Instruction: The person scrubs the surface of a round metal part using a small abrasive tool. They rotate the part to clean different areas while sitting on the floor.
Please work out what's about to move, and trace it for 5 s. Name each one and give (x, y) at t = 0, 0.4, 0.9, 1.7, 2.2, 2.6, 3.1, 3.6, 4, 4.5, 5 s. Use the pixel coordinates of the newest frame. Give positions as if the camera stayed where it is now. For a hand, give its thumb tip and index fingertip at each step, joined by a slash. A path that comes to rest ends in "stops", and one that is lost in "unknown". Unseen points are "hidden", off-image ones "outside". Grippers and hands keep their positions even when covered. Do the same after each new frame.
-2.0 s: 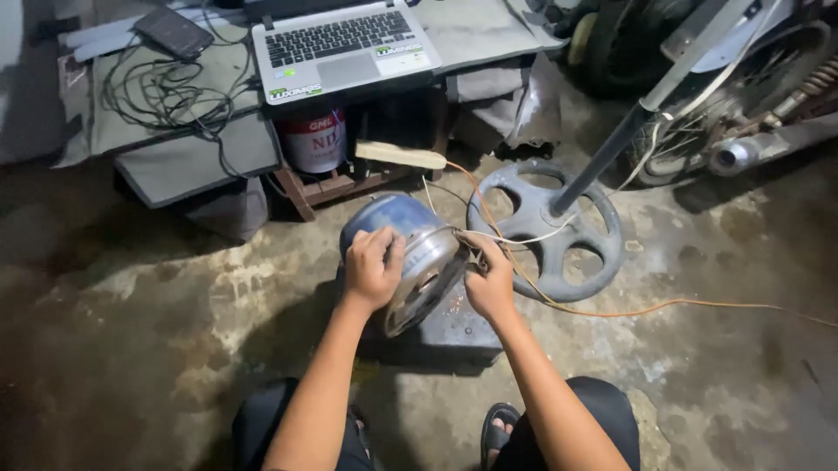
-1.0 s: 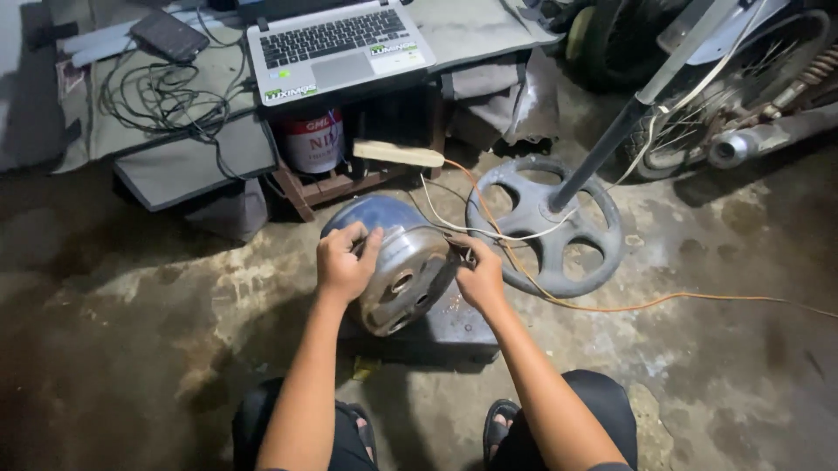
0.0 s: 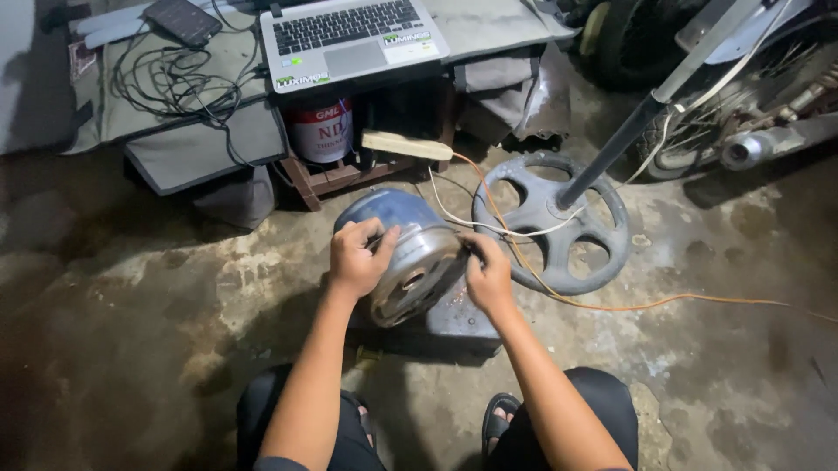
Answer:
left hand: (401, 225)/(375, 254) (400, 221)/(376, 252) (411, 227)/(386, 254) (426, 228)/(401, 248) (432, 230)/(407, 249) (427, 230)/(401, 249) (411, 225)/(387, 249) (403, 223)/(383, 248) (389, 220)/(372, 247) (401, 223)/(386, 248) (418, 228)/(391, 251)
right hand: (475, 260)/(458, 237) (474, 257)/(456, 236) (470, 262)/(453, 238) (462, 272)/(465, 242) (475, 272)/(473, 249) (471, 276)/(470, 264) (470, 267)/(455, 229) (469, 282)/(468, 264) (449, 263)/(452, 231) (466, 269)/(464, 228) (472, 267)/(459, 231)

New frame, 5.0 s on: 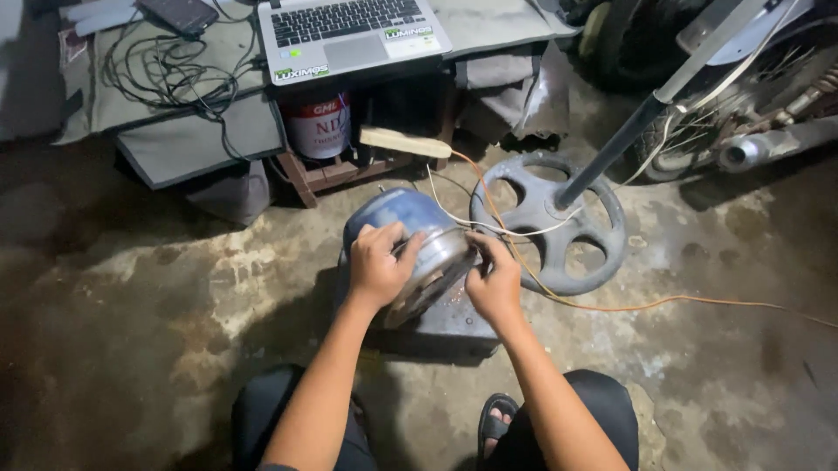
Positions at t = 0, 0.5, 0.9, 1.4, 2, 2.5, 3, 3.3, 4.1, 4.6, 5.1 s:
blue and silver metal fuel tank: (407, 255) (408, 253) (410, 253) (412, 254) (420, 256) (422, 258) (416, 261) (410, 261) (421, 253) (427, 252) (438, 249)
folded piece of sandpaper: (479, 254) (483, 255) (484, 251) (481, 252) (480, 257) (482, 259) (477, 275) (479, 282) (465, 255) (472, 255) (482, 254)
left hand: (426, 232)/(398, 255) (430, 236)/(406, 255) (433, 238)/(408, 256) (429, 232)/(404, 253) (422, 223)/(395, 246) (408, 221)/(389, 247) (369, 222)/(360, 252) (339, 230)/(334, 257) (408, 239)/(389, 262) (440, 236)/(407, 262) (452, 228)/(417, 252)
right hand: (479, 272)/(466, 235) (485, 272)/(467, 241) (491, 264)/(470, 240) (485, 265)/(471, 238) (480, 268)/(471, 238) (486, 271)/(474, 247) (481, 289)/(474, 260) (477, 303)/(479, 265) (463, 284)/(461, 237) (475, 285)/(475, 241) (481, 282)/(486, 240)

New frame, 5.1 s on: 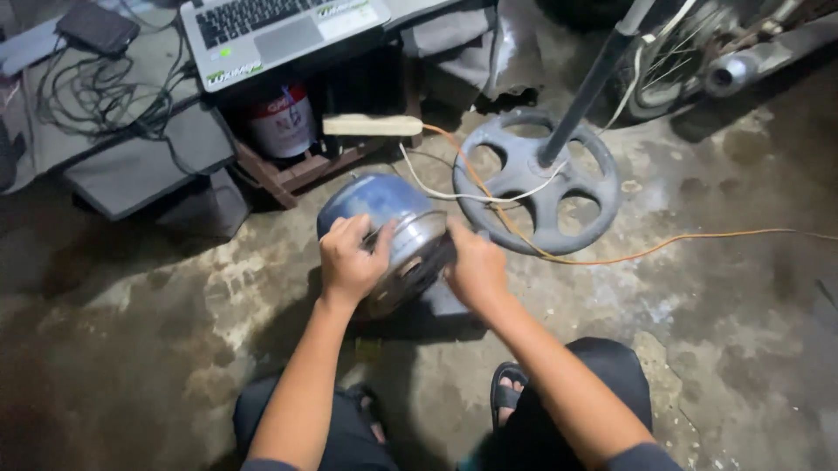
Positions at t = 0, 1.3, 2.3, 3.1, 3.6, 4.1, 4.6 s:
blue and silver metal fuel tank: (388, 242) (397, 242) (407, 233) (407, 234) (401, 237) stops
folded piece of sandpaper: (449, 237) (460, 241) (469, 239) stops
left hand: (398, 218)/(367, 249) (418, 210)/(389, 230) (413, 206)/(400, 221) (417, 212)/(401, 226) (416, 214)/(396, 232) stops
right hand: (454, 265)/(452, 222) (465, 265)/(461, 225) (474, 252)/(464, 219) (466, 265)/(464, 222) (472, 257)/(460, 224) stops

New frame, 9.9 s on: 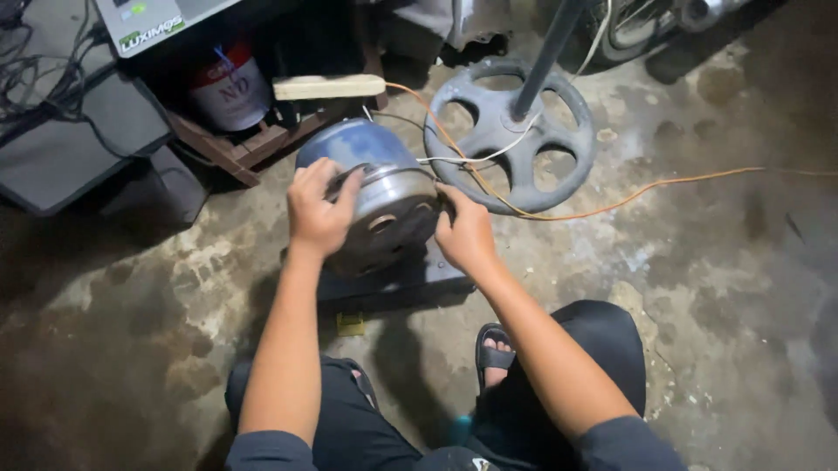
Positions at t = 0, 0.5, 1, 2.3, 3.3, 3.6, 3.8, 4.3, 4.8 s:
blue and silver metal fuel tank: (371, 196) (336, 212) (337, 205) (314, 211) (329, 206) (328, 209) (323, 214) (320, 216) (316, 215)
folded piece of sandpaper: (444, 204) (390, 236) (385, 249) (383, 172) (397, 189) (384, 217) (388, 173) (368, 198) (392, 177)
left hand: (366, 171)/(345, 192) (274, 203)/(251, 240) (283, 209)/(245, 243) (355, 179)/(335, 211) (371, 183)/(352, 203) (364, 181)/(349, 200) (362, 185)/(349, 208) (354, 188)/(333, 217) (334, 189)/(315, 223)
right hand: (446, 215)/(435, 186) (406, 266)/(381, 212) (405, 279)/(373, 231) (379, 195)/(384, 155) (387, 224)/(398, 182) (378, 243)/(389, 201) (390, 196)/(389, 155) (373, 229)/(367, 182) (396, 189)/(390, 163)

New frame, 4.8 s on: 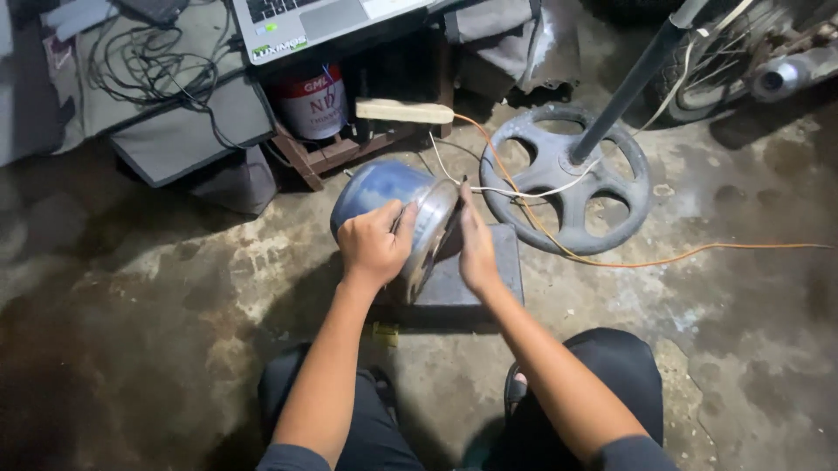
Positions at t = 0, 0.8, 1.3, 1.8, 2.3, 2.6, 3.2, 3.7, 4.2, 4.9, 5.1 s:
folded piece of sandpaper: (462, 200) (463, 203) (460, 203) (430, 243) (419, 240) (431, 213) (443, 221) (423, 234) (431, 211) (459, 192) (448, 210)
left hand: (417, 205)/(393, 233) (414, 210)/(387, 236) (412, 208)/(386, 236) (399, 193)/(385, 220) (382, 192)/(376, 213) (381, 194)/(375, 219) (392, 195)/(382, 225) (396, 193)/(385, 222) (389, 193)/(378, 227) (391, 197)/(378, 228) (384, 192)/(376, 224)
right hand: (467, 213)/(461, 187) (466, 205)/(461, 187) (465, 209)/(458, 186) (416, 277)/(419, 236) (402, 281)/(409, 236) (408, 246)/(412, 202) (421, 251)/(421, 210) (414, 264)/(408, 222) (420, 244)/(413, 206) (461, 207)/(458, 180) (437, 231)/(437, 196)

